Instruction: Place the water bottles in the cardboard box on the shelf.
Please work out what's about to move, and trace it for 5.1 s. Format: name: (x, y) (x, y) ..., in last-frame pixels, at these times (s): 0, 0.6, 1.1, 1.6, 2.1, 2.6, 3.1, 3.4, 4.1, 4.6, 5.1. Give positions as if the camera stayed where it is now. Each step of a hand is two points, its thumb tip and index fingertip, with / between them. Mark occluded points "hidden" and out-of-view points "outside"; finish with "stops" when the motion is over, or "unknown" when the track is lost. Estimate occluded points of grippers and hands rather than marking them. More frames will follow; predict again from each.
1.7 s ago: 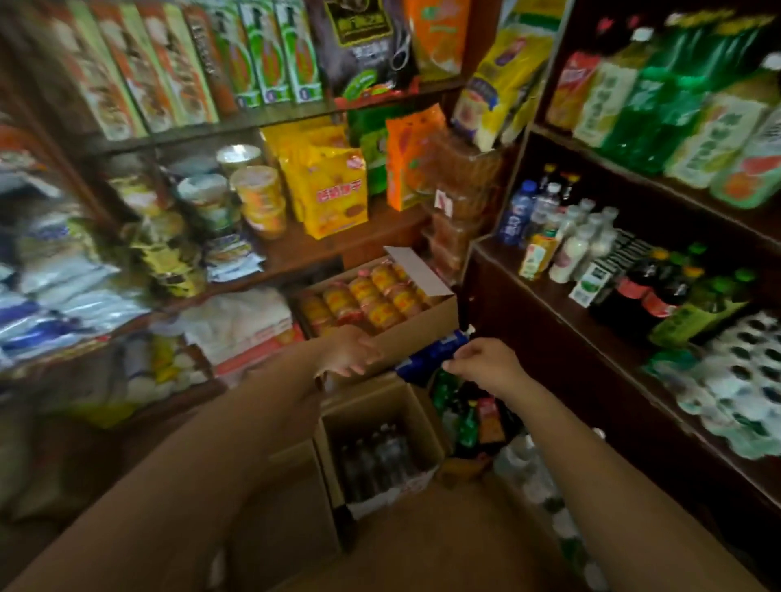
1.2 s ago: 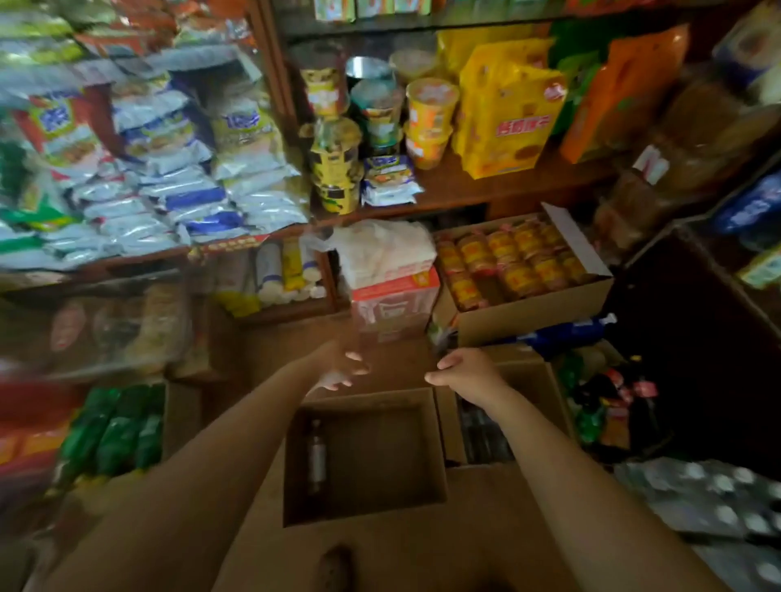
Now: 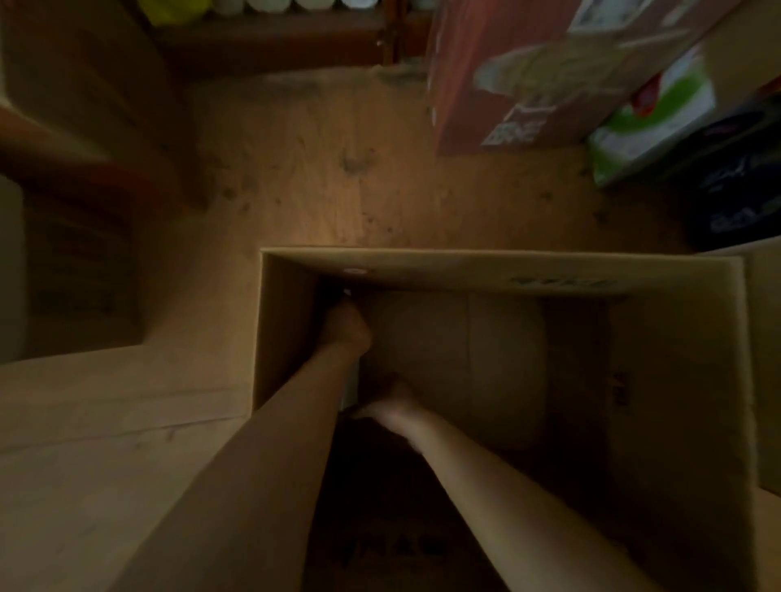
water bottle with red-lettered white label: (349, 376) (386, 393) (575, 408) hidden hidden hidden hidden hidden hidden hidden hidden
left hand: (360, 319)/(349, 308) (402, 339)/(390, 337) (678, 254)/(594, 263) unknown
right hand: (354, 415)/(374, 382) (369, 426)/(381, 400) (517, 535)/(552, 425) unknown

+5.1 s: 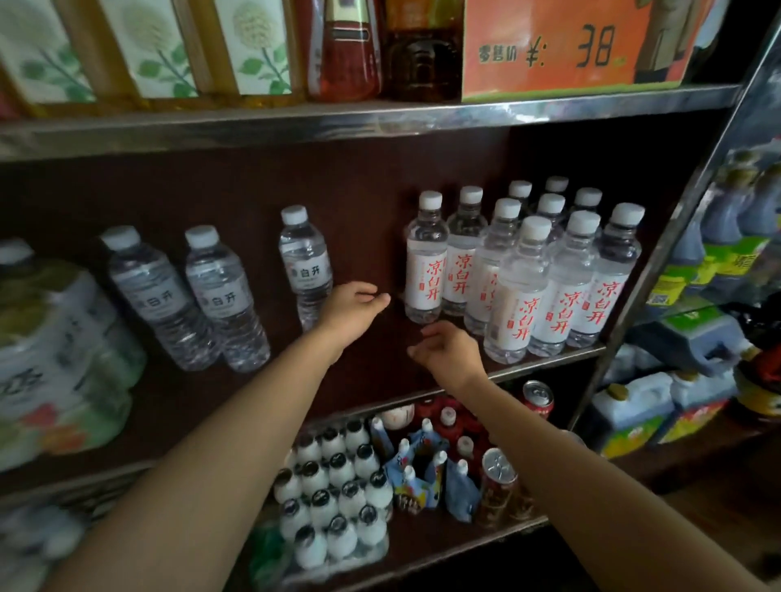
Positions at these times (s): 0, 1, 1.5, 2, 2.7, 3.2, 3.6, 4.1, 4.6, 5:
water bottle with red-lettered white label: hidden outside outside outside outside outside (502, 560) (454, 346) (447, 296) (449, 274)
left hand: (389, 296)/(377, 291) outside outside outside outside outside (527, 559)/(510, 456) (473, 350)/(457, 282) (456, 297)/(442, 248) (462, 274)/(451, 233)
right hand: (411, 349)/(420, 349) outside outside outside outside outside outside/(505, 560) (423, 413)/(460, 377) (428, 351)/(455, 346) (436, 326)/(453, 323)

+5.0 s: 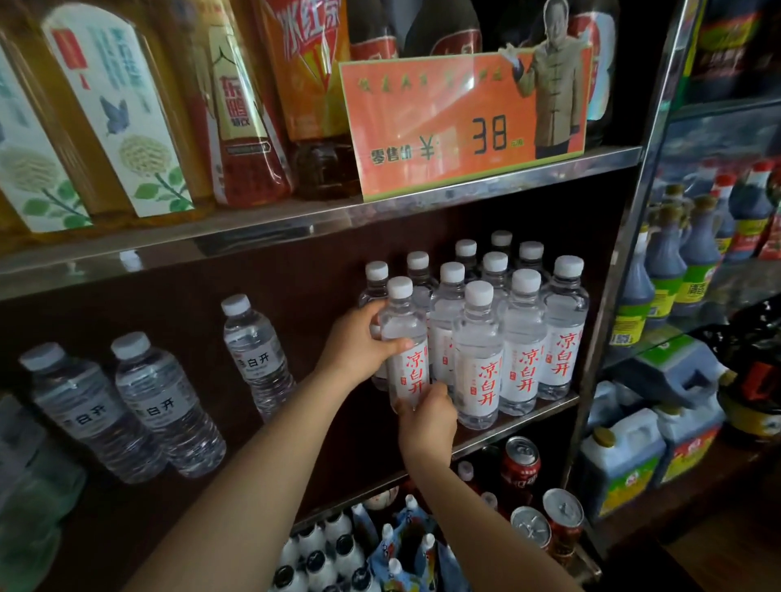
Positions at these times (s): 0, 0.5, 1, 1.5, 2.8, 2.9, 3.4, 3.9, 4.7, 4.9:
water bottle with red-lettered white label: (404, 344) (410, 344) (405, 315) stops
water bottle with red-lettered white label: outside outside outside outside outside outside outside outside (395, 458) (402, 424)
left hand: (414, 344)/(400, 302) (413, 349)/(404, 304) (381, 440)/(356, 415) outside outside outside outside outside (397, 457)/(388, 413) (405, 416)/(398, 380)
right hand: (401, 397)/(419, 391) (392, 407)/(415, 397) (406, 512)/(431, 473) outside outside outside outside outside (386, 558)/(412, 488) (394, 490)/(415, 441)

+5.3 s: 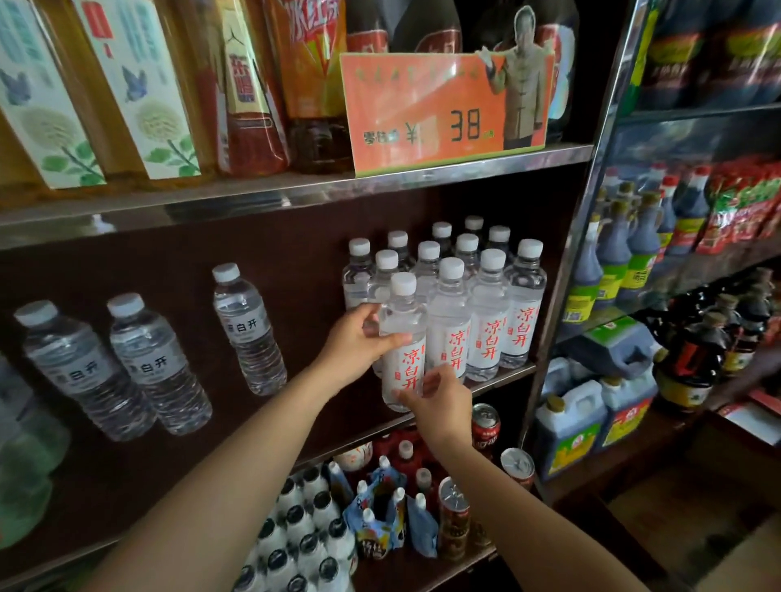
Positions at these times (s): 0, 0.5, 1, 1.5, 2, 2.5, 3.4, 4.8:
water bottle with red-lettered white label: outside outside outside outside outside outside outside (409, 571)
left hand: (410, 337)/(400, 313) (422, 328)/(396, 311) (397, 341)/(376, 312) (341, 536)/(321, 482) outside outside outside (433, 546)/(403, 469)
right hand: (397, 391)/(423, 387) (412, 381)/(425, 380) (401, 397)/(417, 375) (421, 534)/(437, 476) outside outside outside outside/(420, 549)

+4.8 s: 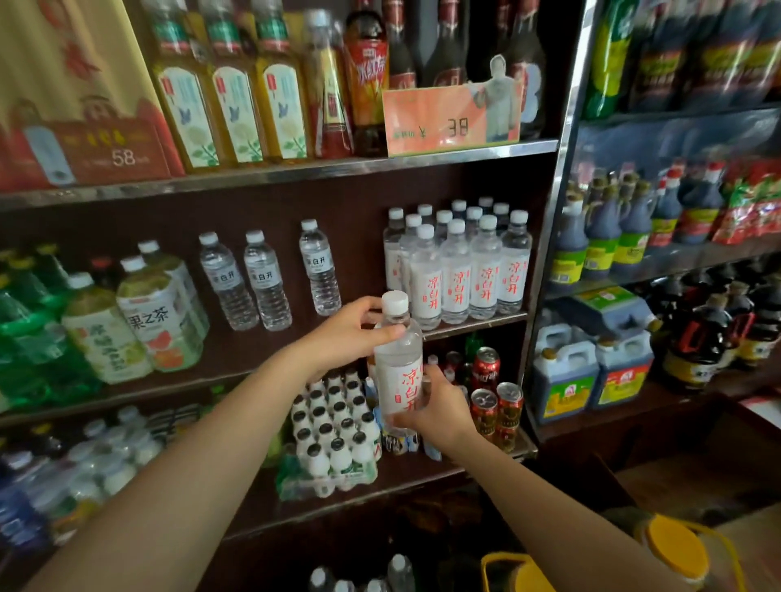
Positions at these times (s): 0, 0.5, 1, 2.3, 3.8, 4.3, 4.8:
water bottle with red-lettered white label: (398, 364) (378, 314) (375, 288) (375, 269) hidden hidden hidden
left hand: (405, 328)/(398, 308) (384, 282)/(377, 263) (380, 261)/(372, 244) (369, 258)/(349, 250) outside outside outside
right hand: (385, 420)/(410, 373) (362, 338)/(382, 319) (366, 307)/(389, 291) (363, 302)/(374, 294) outside outside outside

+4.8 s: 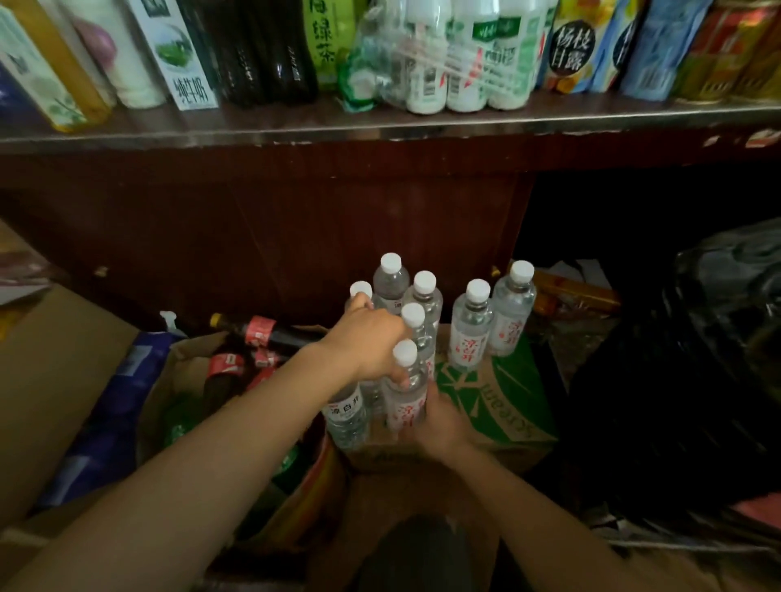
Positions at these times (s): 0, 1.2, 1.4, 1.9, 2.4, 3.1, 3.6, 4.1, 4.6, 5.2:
water bottle with red-lettered white label: (404, 388) hidden hidden hidden outside outside outside outside outside hidden

